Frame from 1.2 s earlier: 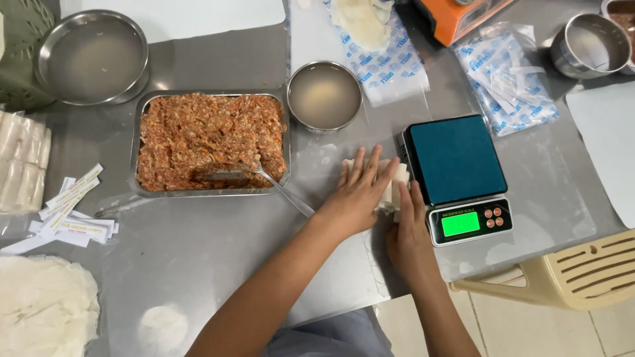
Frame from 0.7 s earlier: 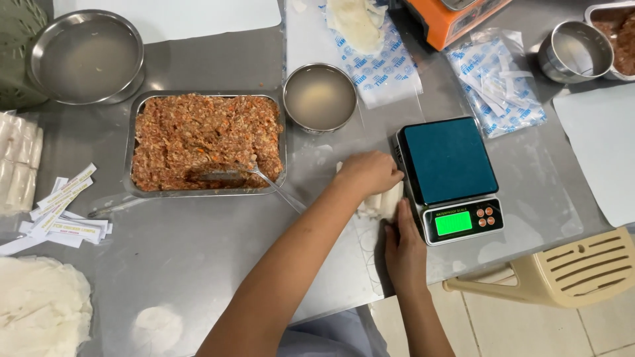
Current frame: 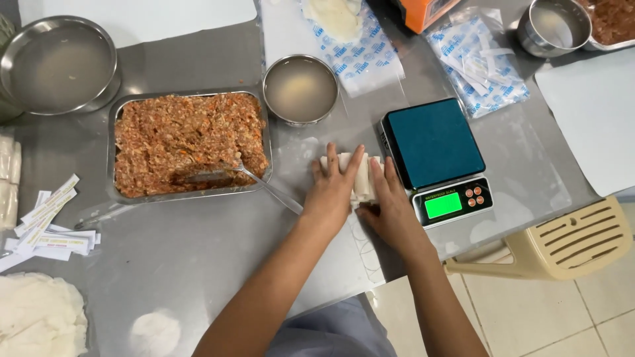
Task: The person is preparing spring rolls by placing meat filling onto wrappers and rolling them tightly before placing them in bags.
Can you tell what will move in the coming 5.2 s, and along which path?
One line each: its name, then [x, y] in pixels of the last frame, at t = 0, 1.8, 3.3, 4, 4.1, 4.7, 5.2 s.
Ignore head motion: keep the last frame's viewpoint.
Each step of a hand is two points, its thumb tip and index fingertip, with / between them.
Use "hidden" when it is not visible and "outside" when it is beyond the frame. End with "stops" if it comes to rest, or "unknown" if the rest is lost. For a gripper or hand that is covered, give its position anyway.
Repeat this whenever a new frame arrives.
bunch of spring rolls: [357, 175] [443, 127] [340, 196] stops
bunch of spring rolls: [359, 184] [437, 140] [343, 204] [345, 199] stops
clear plastic bag: hidden hidden hidden hidden hidden [222, 280] [236, 269]
left hand: [342, 209]/[356, 144] [296, 321]/[294, 321] [342, 236]/[330, 191] [223, 350]/[221, 322] outside/[248, 314] [269, 292]/[258, 269] [283, 307]/[286, 294]
right hand: [358, 214]/[370, 160] outside [352, 231]/[336, 184] unknown

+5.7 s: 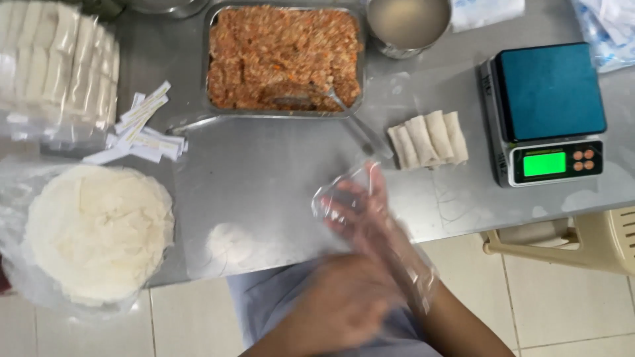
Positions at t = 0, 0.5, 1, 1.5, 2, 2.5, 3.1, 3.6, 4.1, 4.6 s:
bunch of spring rolls: [429, 138] [430, 137] [469, 168] [467, 222] [449, 215] [441, 215] [455, 223] [448, 243] [458, 242] [467, 243]
clear plastic bag: [369, 228] [270, 186] stops
left hand: [387, 301]/[375, 286] [392, 150]/[408, 142] [446, 162]/[446, 134] [451, 207]/[466, 185] [444, 205]/[452, 188] [410, 173]/[419, 157] [417, 153]/[432, 148] [416, 237]/[415, 212] [427, 200]/[460, 194] [449, 221]/[455, 182]
right hand: [380, 203]/[364, 170] [449, 139]/[459, 114] [490, 162]/[474, 138] [466, 201]/[453, 180] [445, 199]/[433, 175] [436, 195]/[433, 186] [457, 208]/[445, 193] [432, 241]/[430, 222] [462, 235]/[452, 222] [465, 242]/[455, 214]

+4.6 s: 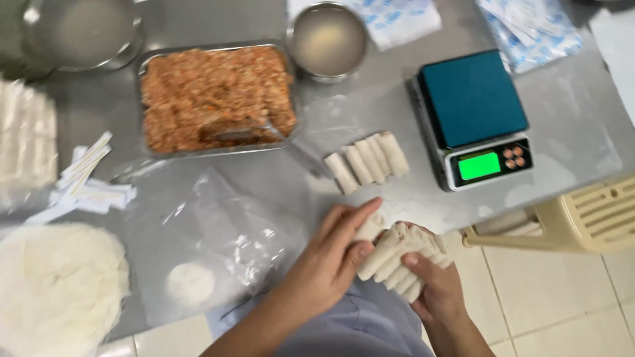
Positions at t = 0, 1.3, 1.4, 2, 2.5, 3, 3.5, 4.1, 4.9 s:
bunch of spring rolls: [402, 258] [208, 341] outside [356, 226] [273, 268] [233, 277] [249, 249] [286, 237] [293, 227]
clear plastic bag: [226, 228] [226, 228] [226, 228] [226, 228] [204, 239] [184, 271] [194, 245] [210, 226] [237, 213]
left hand: [370, 244]/[378, 204] outside/[169, 310] outside/[141, 312] [309, 278]/[274, 238] [227, 285]/[232, 273] [234, 299]/[233, 282] [251, 268]/[240, 240] [279, 258]/[282, 251] [293, 262]/[295, 246]
right hand: [406, 255]/[398, 226] [279, 309]/[256, 275] outside/[266, 344] [353, 256]/[389, 202] [285, 297]/[290, 235] [243, 310]/[243, 253] [256, 273]/[261, 227] [293, 267]/[301, 219] [309, 258]/[322, 214]

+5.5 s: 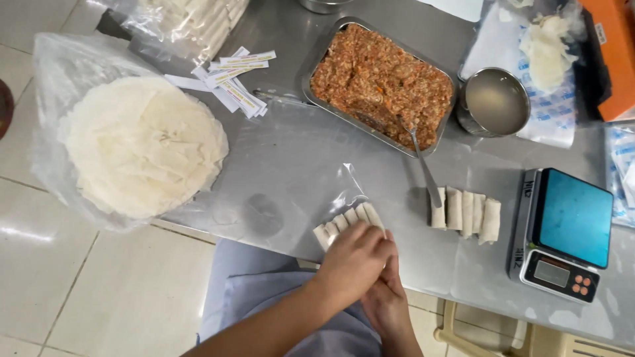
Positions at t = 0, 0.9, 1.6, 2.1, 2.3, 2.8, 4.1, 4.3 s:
bunch of spring rolls: [347, 224] [320, 195] [327, 194] [324, 190] [322, 186] [301, 178] stops
bunch of spring rolls: [464, 213] [464, 213] [464, 213] [464, 213] [464, 213] [466, 209] [460, 298] [454, 291]
clear plastic bag: [347, 210] [330, 212] [337, 216] [336, 211] [334, 208] [314, 198] stops
left hand: [384, 266]/[391, 256] [360, 274]/[379, 252] [300, 205]/[314, 191] [297, 203]/[310, 187] [297, 202]/[310, 185] [432, 219]/[446, 214] [447, 217]/[460, 217] [451, 231]/[462, 227]
right hand: [365, 276]/[389, 237] [342, 257]/[337, 241] [329, 240]/[312, 233] [338, 240]/[320, 238] [329, 237]/[310, 227] [487, 216]/[505, 203] [465, 282]/[458, 273] [461, 272]/[452, 258]

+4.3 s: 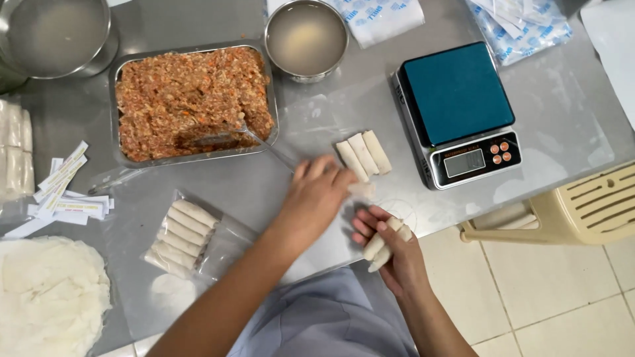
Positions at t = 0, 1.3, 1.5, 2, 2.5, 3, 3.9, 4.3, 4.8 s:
bunch of spring rolls: [181, 238] [181, 238] [181, 238] [181, 238] [181, 238] [181, 238] [181, 238] [181, 238] [199, 256]
bunch of spring rolls: [387, 243] [400, 244] [396, 243] [416, 229] [426, 236] [312, 336] [317, 235] [277, 298] [291, 268]
clear plastic bag: [200, 245] [200, 245] [200, 245] [200, 245] [200, 245] [200, 245] [200, 245] [207, 254] [233, 258]
left hand: [344, 194]/[352, 183] [356, 176]/[358, 172] [363, 217]/[372, 187] [388, 233]/[393, 197] [366, 193]/[376, 174] outside/[266, 270] [301, 298]/[243, 245] [246, 307]/[233, 276] [257, 297]/[261, 283]
right hand: [379, 224]/[372, 211] [400, 233]/[392, 221] [396, 230]/[383, 216] [401, 228]/[401, 208] [430, 225]/[413, 214] [348, 311]/[346, 265] [324, 264]/[354, 211] [300, 315]/[287, 257] [308, 279]/[319, 238]

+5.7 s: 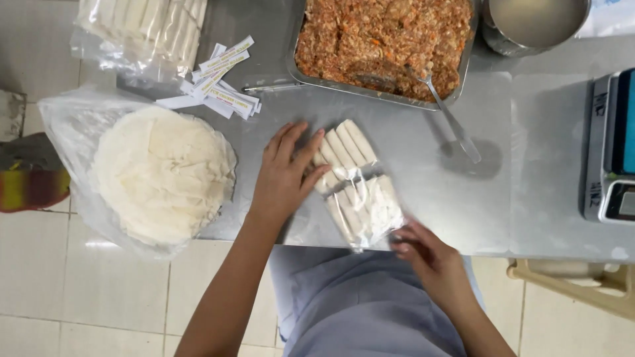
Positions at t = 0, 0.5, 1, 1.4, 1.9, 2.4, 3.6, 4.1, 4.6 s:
bunch of spring rolls: [342, 154] [338, 153] [344, 156] [335, 162] [333, 159] [332, 172] [310, 267] [209, 253] [84, 236]
bunch of spring rolls: [364, 208] [356, 199] [359, 201] [345, 209] [349, 200] [324, 215] [280, 295] [189, 300] [67, 307]
clear plastic bag: [354, 185] [351, 183] [354, 184] [344, 192] [343, 186] [327, 203] [290, 288] [190, 282] [67, 275]
pile of paper label strips: [218, 82] [218, 82] [218, 82] [218, 82] [218, 82] [218, 82] [218, 82] [205, 99] [201, 112]
left hand: [334, 177]/[329, 144] [387, 200]/[386, 194] [350, 240]/[360, 216] [347, 238]/[338, 207] [370, 222]/[343, 180] [313, 275]/[288, 260] [269, 305]/[310, 276] unknown
right hand: [405, 247]/[413, 216] [393, 228]/[395, 230] [356, 231]/[359, 196] [356, 245]/[383, 202] [384, 229]/[379, 197] [345, 263]/[329, 229] [412, 219]/[399, 216] [189, 116]/[193, 56] [212, 145]/[211, 99]

